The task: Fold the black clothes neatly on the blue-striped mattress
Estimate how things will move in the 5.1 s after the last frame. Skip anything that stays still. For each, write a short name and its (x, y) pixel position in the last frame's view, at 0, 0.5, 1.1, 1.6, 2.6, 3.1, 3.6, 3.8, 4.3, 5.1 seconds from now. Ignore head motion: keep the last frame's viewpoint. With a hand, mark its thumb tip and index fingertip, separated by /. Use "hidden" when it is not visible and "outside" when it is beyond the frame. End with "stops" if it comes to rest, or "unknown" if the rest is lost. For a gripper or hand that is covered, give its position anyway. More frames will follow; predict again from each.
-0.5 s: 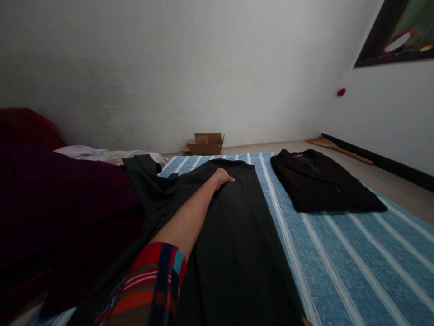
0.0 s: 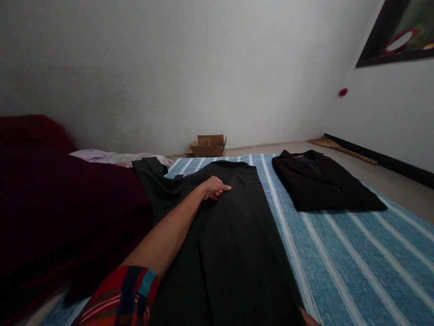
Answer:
dark green-black long-sleeved shirt: (214, 232) (209, 239) (212, 249) (206, 259) (200, 264) stops
left hand: (232, 188)/(225, 190) (229, 198)/(219, 202) (220, 216)/(217, 213) (256, 268)/(250, 245) (257, 275)/(250, 244) (263, 286)/(249, 245) (263, 284)/(240, 238) (262, 281)/(241, 237) (263, 265)/(243, 228) (264, 266)/(245, 230)

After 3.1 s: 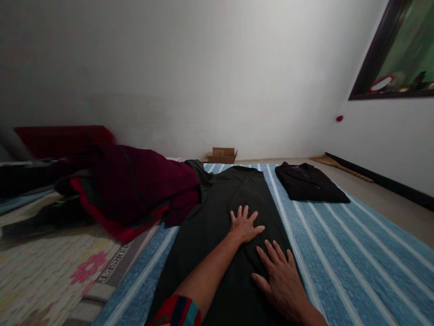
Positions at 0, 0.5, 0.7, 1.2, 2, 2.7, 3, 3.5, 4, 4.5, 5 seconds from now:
left hand: (265, 227)/(257, 212) (265, 226)/(252, 208) (265, 224)/(252, 208) (265, 219)/(254, 204) (266, 219)/(255, 204) (266, 221)/(254, 206) (265, 224)/(253, 208) unknown
right hand: (253, 274)/(257, 250) (252, 275)/(257, 247) (253, 273)/(257, 247) (255, 267)/(260, 242) unknown

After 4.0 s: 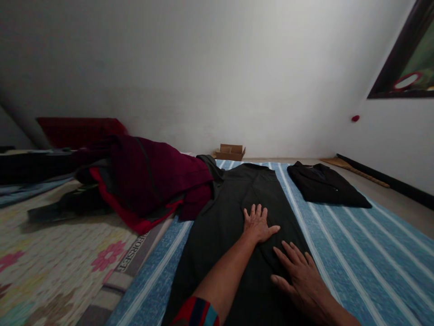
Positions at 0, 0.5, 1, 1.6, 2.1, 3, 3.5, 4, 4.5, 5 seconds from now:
left hand: (281, 226)/(266, 208) (273, 228)/(270, 209) (270, 223)/(268, 204) (260, 216)/(259, 209) (255, 221)/(249, 210) (196, 244)/(190, 248) unknown
right hand: (271, 276)/(273, 251) (253, 213)/(254, 211) (253, 201)/(252, 197) (256, 201)/(255, 196) (257, 203)/(256, 198) (258, 204)/(257, 199) (258, 204)/(256, 199) stops

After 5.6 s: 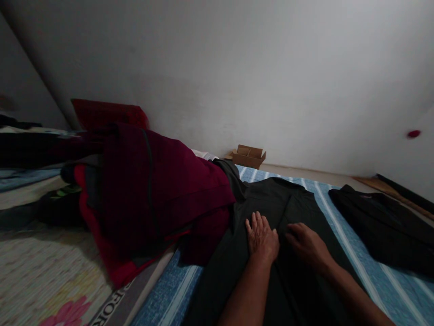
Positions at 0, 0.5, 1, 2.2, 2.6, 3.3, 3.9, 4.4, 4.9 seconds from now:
dark green-black long-sleeved shirt: (264, 246) (263, 246) hidden (259, 239) (259, 239) (261, 246) stops
right hand: (286, 234)/(283, 228) (247, 185)/(249, 184) unknown

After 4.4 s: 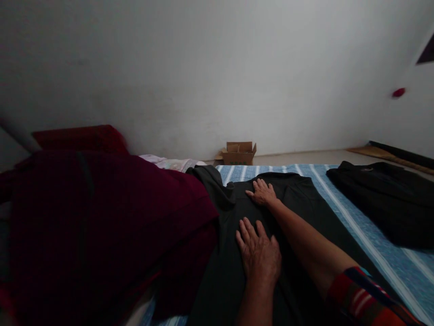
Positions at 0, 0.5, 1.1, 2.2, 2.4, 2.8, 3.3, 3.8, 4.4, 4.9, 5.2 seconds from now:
left hand: (271, 237)/(257, 222) (275, 239)/(259, 224) (275, 240)/(260, 225) (276, 237)/(259, 223) (276, 236)/(259, 223) (264, 232)/(248, 220) unknown
right hand: (246, 190)/(254, 182) (247, 197)/(250, 190) (277, 291)/(266, 280) unknown

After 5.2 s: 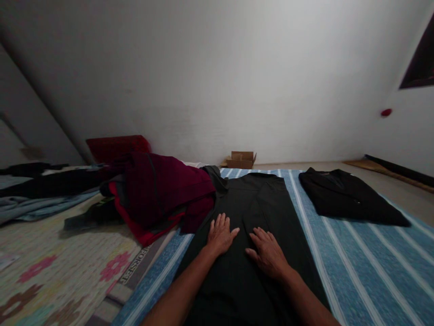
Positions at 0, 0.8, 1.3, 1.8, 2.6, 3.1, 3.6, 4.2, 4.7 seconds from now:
left hand: (238, 229)/(229, 219) (244, 251)/(234, 235) unknown

